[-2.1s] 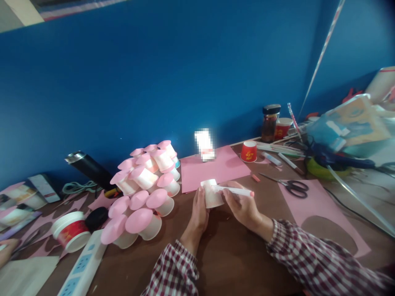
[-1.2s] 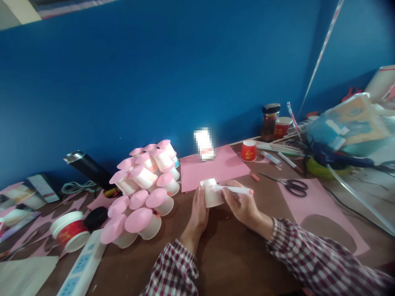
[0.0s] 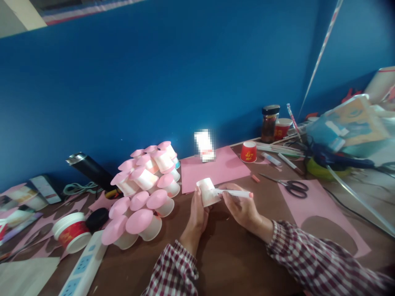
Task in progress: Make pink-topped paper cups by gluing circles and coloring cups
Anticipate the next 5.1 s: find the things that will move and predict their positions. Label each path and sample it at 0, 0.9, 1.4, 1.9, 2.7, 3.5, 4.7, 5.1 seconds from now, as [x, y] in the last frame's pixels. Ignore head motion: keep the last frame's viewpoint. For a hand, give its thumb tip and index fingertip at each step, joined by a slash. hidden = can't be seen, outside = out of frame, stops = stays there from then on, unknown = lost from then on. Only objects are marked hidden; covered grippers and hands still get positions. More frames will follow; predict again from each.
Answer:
left hand: [199, 185]/[209, 185] [199, 186]/[211, 185] [200, 186]/[210, 188] [197, 186]/[209, 184] [208, 188]/[208, 182] stops

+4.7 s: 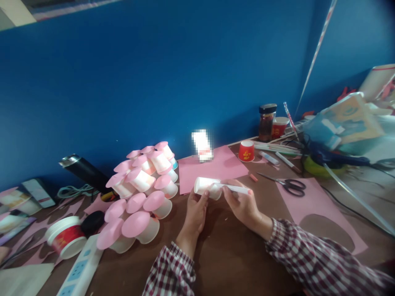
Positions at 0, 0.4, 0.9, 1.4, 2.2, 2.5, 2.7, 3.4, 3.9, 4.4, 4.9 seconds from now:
white paper cup: [208, 187] [207, 188] [207, 188] [203, 186] [197, 187] [197, 190] [195, 191] [200, 191] [203, 188] [202, 193] [203, 192]
white marker with pink end: [235, 188] [233, 190] [237, 189] [230, 188] [224, 194] [224, 194] [224, 195] [221, 200] [224, 193] stops
left hand: [208, 190]/[203, 179] [208, 190]/[204, 179] [205, 188]/[205, 182] [198, 187]/[200, 181] [186, 185]/[199, 182] [184, 186]/[201, 184] [180, 187]/[199, 183] [191, 188]/[205, 185] [197, 189]/[205, 185] [203, 194]/[202, 186] [210, 199]/[205, 185]
right hand: [225, 188]/[222, 184] [225, 189]/[221, 186] [227, 187]/[223, 181] [220, 190]/[220, 177] [219, 195]/[216, 185] [219, 195]/[215, 184] [218, 195]/[215, 185] [213, 203]/[211, 192] [220, 194]/[216, 184] [224, 192]/[219, 179] [218, 193]/[217, 180]

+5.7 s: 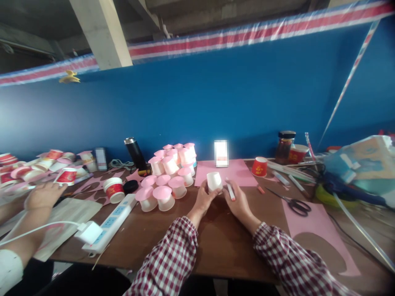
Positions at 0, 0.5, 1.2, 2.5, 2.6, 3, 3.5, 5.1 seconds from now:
white marker with pink end: [230, 190] [238, 187] [238, 193] [235, 194] [234, 194] [234, 194] [234, 193] [242, 189]
left hand: [220, 189]/[216, 180] [206, 178]/[213, 181] [210, 179]/[217, 183] stops
right hand: [225, 190]/[225, 181] [231, 185]/[228, 181] [228, 192]/[226, 189] [227, 193]/[225, 192] [227, 193]/[225, 191] [227, 193]/[224, 191] [228, 192]/[225, 190] [235, 187]/[233, 188]

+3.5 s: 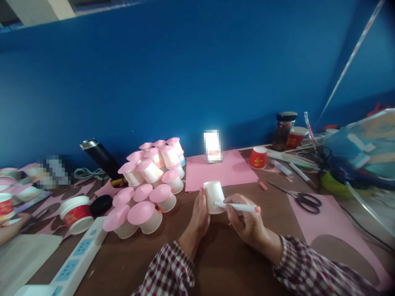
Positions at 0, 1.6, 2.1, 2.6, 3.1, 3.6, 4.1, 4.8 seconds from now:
white marker with pink end: [238, 206] [248, 199] [249, 197] stops
right hand: [229, 205]/[225, 204] [238, 196]/[235, 198] [239, 196]/[236, 198] [240, 194]/[237, 195] stops

